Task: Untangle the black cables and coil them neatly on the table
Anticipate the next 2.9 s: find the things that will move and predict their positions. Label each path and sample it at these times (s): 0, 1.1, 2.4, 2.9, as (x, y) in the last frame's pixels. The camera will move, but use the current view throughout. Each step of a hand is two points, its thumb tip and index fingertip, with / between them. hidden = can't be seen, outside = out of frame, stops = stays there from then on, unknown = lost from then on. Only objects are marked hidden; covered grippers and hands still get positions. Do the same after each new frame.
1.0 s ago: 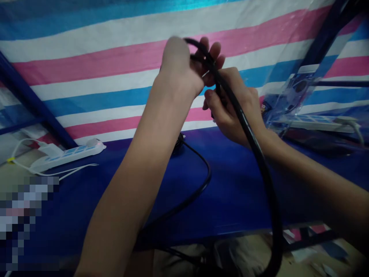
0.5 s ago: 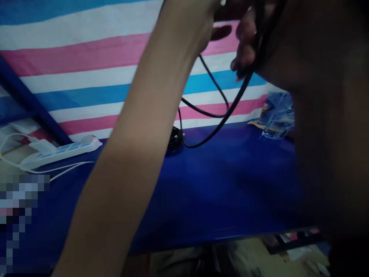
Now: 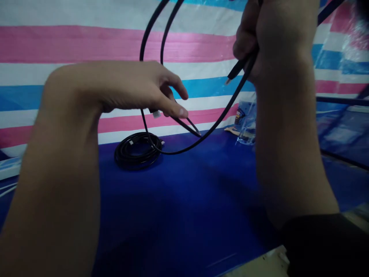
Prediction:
black HDMI cable: (193, 85) (184, 129) (177, 62) (187, 62)
left hand: (170, 95)/(179, 96) (171, 90)/(183, 86) unknown
right hand: outside/(222, 37) (169, 50)/(195, 84) (209, 46)/(209, 50) (221, 25)/(217, 40)

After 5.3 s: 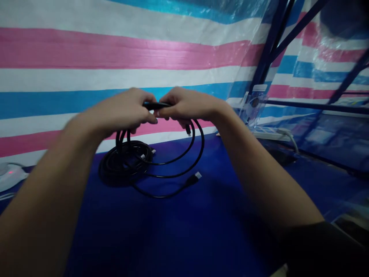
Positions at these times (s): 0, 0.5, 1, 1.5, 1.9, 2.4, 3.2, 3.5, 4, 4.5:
black HDMI cable: (161, 146) (157, 170) (159, 159) (165, 174) (166, 179) (170, 147) (168, 170) (160, 169) (152, 175) (156, 164)
right hand: (156, 117)/(167, 119) (168, 144)/(173, 143) (182, 138)/(180, 141) (177, 138)/(173, 153) (175, 154)/(174, 144) (193, 122)/(190, 124) (177, 154)/(170, 150) (170, 154)/(172, 160) (170, 153)/(171, 160) (173, 147)/(172, 156)

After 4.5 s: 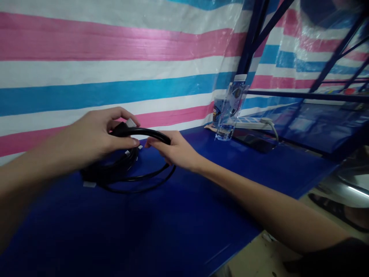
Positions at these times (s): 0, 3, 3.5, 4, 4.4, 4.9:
black HDMI cable: (130, 158) (119, 163) (118, 169) (150, 156) (146, 137) (152, 163)
right hand: (148, 140)/(147, 148) (149, 147)/(138, 147) (144, 145)/(126, 136) (164, 145)/(171, 151) (167, 138)/(171, 144) (168, 159)/(175, 162)

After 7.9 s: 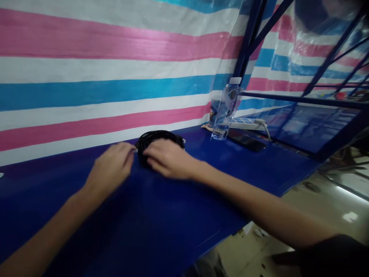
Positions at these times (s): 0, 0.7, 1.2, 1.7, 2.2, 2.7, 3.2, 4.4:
black HDMI cable: (160, 145) (159, 147) (159, 147) (159, 147) (157, 145) (156, 143) (114, 139) hidden
black HDMI cable: (160, 153) (160, 153) (160, 153) (160, 153) (160, 150) (160, 149) (145, 143) (178, 121)
thin black cable: hidden hidden hidden hidden hidden hidden (131, 151) (161, 128)
left hand: (134, 154)/(137, 151) (166, 217)/(174, 184) (163, 207)/(163, 180) (157, 192)/(159, 173) (120, 162)/(131, 165) (127, 168)/(130, 180) (125, 118)/(142, 130) unknown

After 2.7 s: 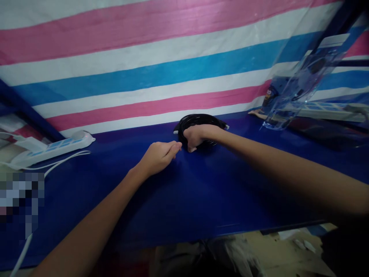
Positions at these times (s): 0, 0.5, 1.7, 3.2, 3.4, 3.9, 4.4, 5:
black HDMI cable: (199, 127) (172, 119) hidden (132, 133) stops
black HDMI cable: (201, 134) (192, 125) (224, 105) (236, 112) (230, 112) (197, 126) (185, 112) (180, 126)
thin black cable: hidden (188, 130) (207, 112) (175, 123) (166, 126) (168, 128) stops
left hand: (180, 145)/(179, 156) (187, 100)/(198, 111) unknown
right hand: (192, 150)/(192, 147) (184, 123)/(182, 124) (225, 101)/(234, 113) (269, 66)/(248, 96) (305, 46)/(254, 90) (253, 78)/(246, 99) (256, 84)/(258, 97) (184, 136)/(190, 143)

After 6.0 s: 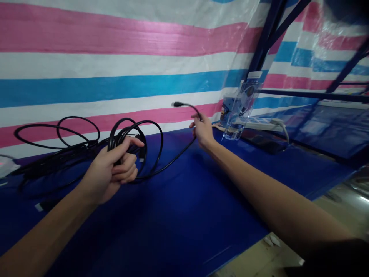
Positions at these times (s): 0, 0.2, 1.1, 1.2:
black HDMI cable: (141, 148) (148, 152) (146, 151) (147, 148)
left hand: (131, 140)/(142, 146) (126, 137)/(142, 142) (132, 141)/(135, 145) (140, 147)/(137, 143)
right hand: (194, 120)/(188, 117) (181, 121)/(171, 119) (159, 126)/(164, 134) (156, 138)/(157, 140)

